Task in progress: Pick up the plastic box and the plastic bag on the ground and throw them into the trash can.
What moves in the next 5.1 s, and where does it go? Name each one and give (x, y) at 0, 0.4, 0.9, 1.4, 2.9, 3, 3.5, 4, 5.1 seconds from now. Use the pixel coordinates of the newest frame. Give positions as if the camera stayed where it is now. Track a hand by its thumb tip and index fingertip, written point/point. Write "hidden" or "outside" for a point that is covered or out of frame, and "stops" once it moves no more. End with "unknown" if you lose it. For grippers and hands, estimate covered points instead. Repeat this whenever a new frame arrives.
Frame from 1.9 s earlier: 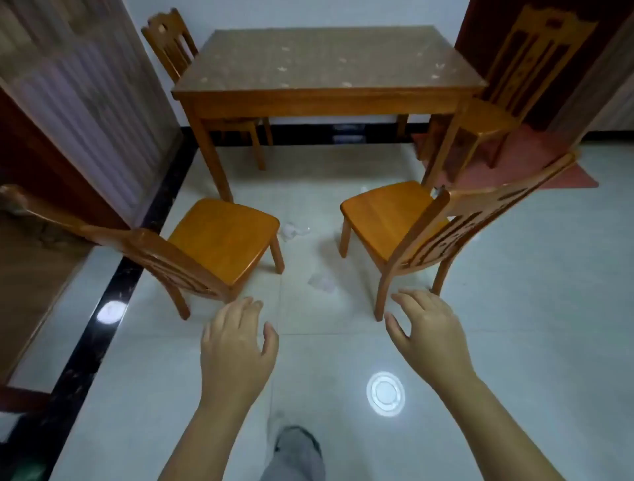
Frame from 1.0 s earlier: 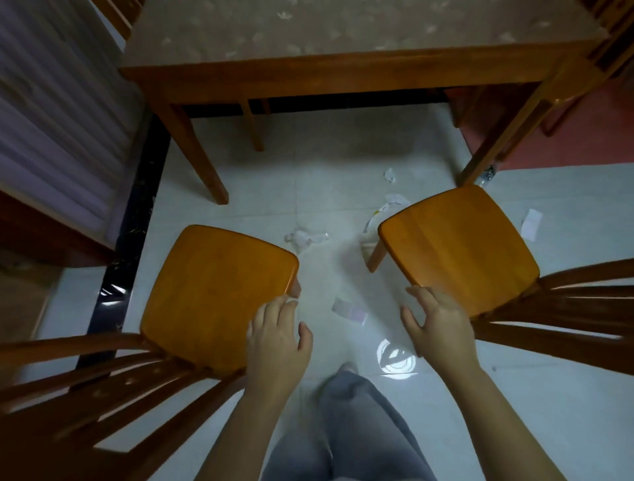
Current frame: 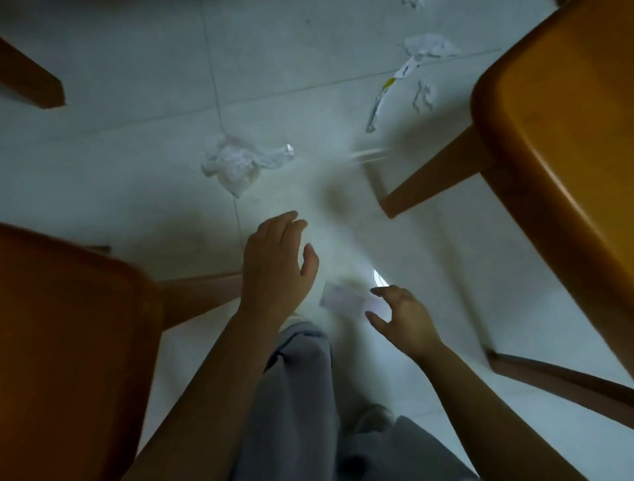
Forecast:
translucent plastic box: (352, 303) (348, 303) (343, 234) (332, 169) (342, 174) (347, 169) (347, 19) hidden hidden
crumpled clear plastic bag: (239, 165) (239, 165) (239, 165) (239, 165) (298, 191) (302, 188) (238, 104) hidden hidden
left hand: (306, 246)/(300, 228) (292, 240)/(286, 222) (300, 214)/(294, 199) (277, 170)/(264, 161) (288, 198)/(290, 198) (292, 198)/(294, 198) (217, 126)/(223, 128) unknown
right hand: (367, 312)/(371, 289) (353, 322)/(357, 291) (349, 249)/(354, 220) (334, 178)/(346, 152) (342, 181)/(361, 164) (346, 178)/(368, 159) outside unknown

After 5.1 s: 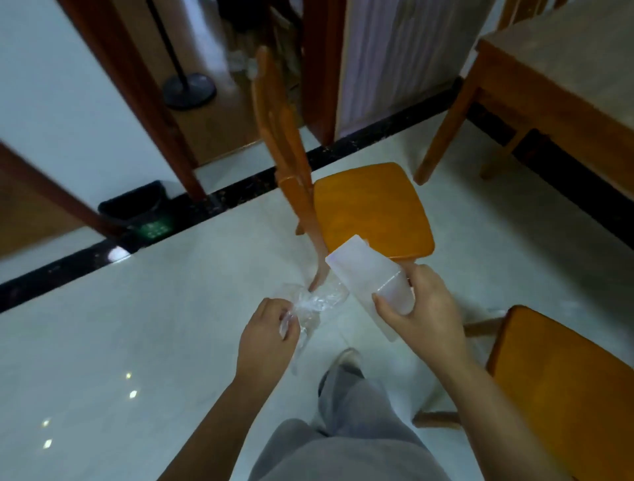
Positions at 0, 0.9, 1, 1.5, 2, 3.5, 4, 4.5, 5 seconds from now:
translucent plastic box: (369, 280) (74, 214) (65, 200) (42, 155) (58, 146) hidden hidden hidden hidden
crumpled clear plastic bag: (308, 307) (70, 303) (59, 285) (26, 219) (27, 178) (140, 203) (144, 207) stops
left hand: (292, 316)/(291, 309) (23, 300)/(23, 296) (11, 276)/(9, 272) outside outside (116, 191)/(116, 192) (90, 172)/(95, 179) (42, 131)/(48, 136) (41, 106)/(56, 109)
right hand: (369, 292)/(392, 258) (83, 220)/(87, 191) (72, 206)/(77, 178) (49, 158)/(55, 141) (62, 147)/(66, 136) (130, 176)/(137, 173) (120, 159)/(127, 156) (80, 122)/(99, 124) (94, 113)/(110, 108)

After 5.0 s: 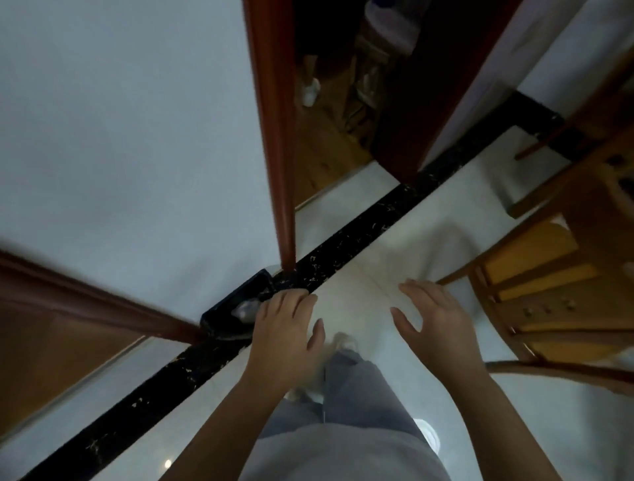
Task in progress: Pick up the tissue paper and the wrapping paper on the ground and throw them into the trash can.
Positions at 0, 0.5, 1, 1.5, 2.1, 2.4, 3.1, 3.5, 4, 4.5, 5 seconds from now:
left hand: (318, 321)/(313, 305) (483, 370)/(471, 349) outside outside outside outside outside outside outside outside outside
right hand: (394, 311)/(401, 292) (578, 450)/(601, 434) outside outside outside outside outside outside outside outside outside

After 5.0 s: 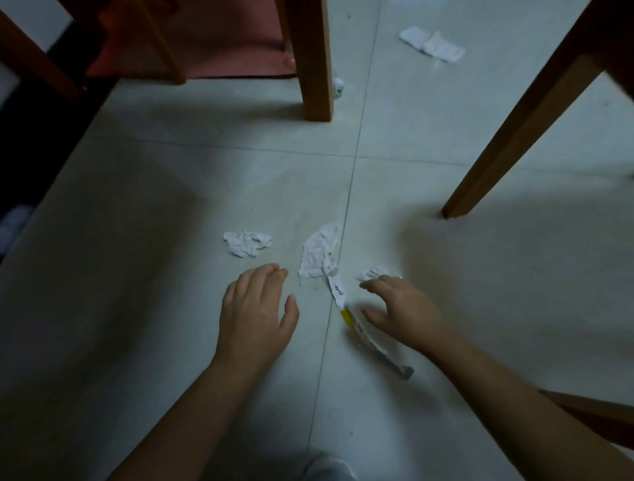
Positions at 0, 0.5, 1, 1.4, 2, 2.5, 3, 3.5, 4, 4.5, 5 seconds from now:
long white and yellow wrapper: (353, 322) (345, 314) (402, 313) (485, 301) (492, 319) (448, 326) hidden hidden hidden hidden hidden
small crumpled white tissue: (374, 274) (374, 274) (374, 274) (374, 274) (409, 294) (372, 296) (627, 233) hidden hidden hidden hidden
left hand: (290, 294)/(281, 279) (283, 329)/(280, 312) (330, 320)/(328, 306) (390, 298)/(387, 286) (402, 303)/(403, 300) (365, 307)/(366, 305) unknown
right hand: (360, 305)/(359, 280) (351, 325)/(347, 309) (394, 294)/(392, 283) (480, 275)/(487, 269) (489, 299)/(492, 291) (446, 300)/(452, 289) unknown

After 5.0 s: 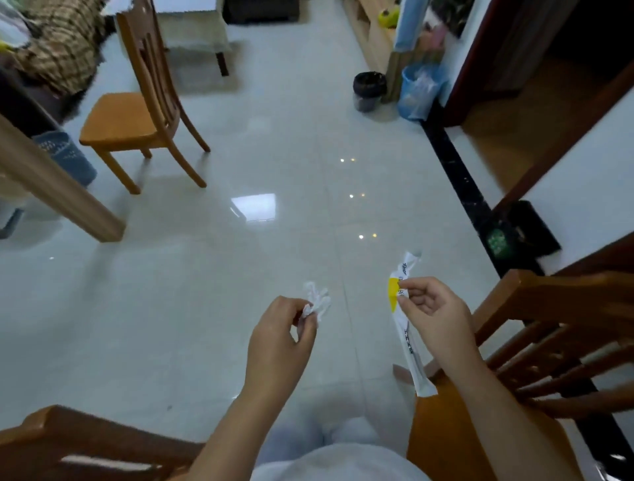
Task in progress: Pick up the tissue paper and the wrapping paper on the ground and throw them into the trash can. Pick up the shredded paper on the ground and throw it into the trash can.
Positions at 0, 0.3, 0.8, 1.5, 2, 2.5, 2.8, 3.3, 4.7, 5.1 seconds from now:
long white and yellow wrapper: (403, 320) (396, 247) (430, 179) (563, 155) (567, 166) (529, 218) (523, 228) (526, 236) stops
small crumpled white tissue: (315, 301) (323, 205) (384, 128) (541, 89) (587, 110) (548, 173) (534, 192) (541, 212) (535, 210) (535, 210)
left hand: (308, 316)/(309, 320) (317, 216)/(319, 216) (376, 136)/(376, 136) (530, 96)/(533, 93) (582, 110)/(578, 111) (541, 174)/(543, 172) (528, 194)/(529, 192) (539, 208)/(533, 211) (565, 120)/(563, 133) (538, 113)/(532, 132)
right hand: (397, 296)/(398, 284) (391, 211)/(389, 198) (436, 138)/(437, 123) (585, 117)/(594, 101) (594, 137)/(601, 129) (552, 203)/(558, 199) (542, 216)/(547, 216) (543, 223)/(551, 225) (539, 146)/(550, 154) (463, 139)/(468, 141)

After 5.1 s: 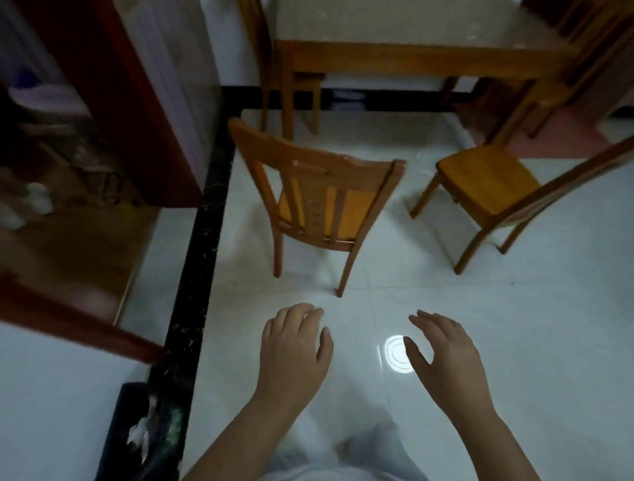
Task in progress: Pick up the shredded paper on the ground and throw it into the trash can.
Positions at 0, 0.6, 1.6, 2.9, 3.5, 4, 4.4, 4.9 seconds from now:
left hand: (325, 328)/(322, 319) (545, 219)/(524, 220) (487, 71)/(478, 78) (487, 42)/(486, 48) (440, 143)/(441, 144) (423, 153)/(425, 152) (423, 157)/(426, 155) (415, 163)/(415, 164)
right hand: (407, 345)/(412, 321) (587, 253)/(595, 239) (512, 90)/(515, 84) (486, 72)/(494, 70) (441, 154)/(445, 157) (437, 166)/(441, 166) (428, 169)/(431, 169) (425, 172)/(428, 172)

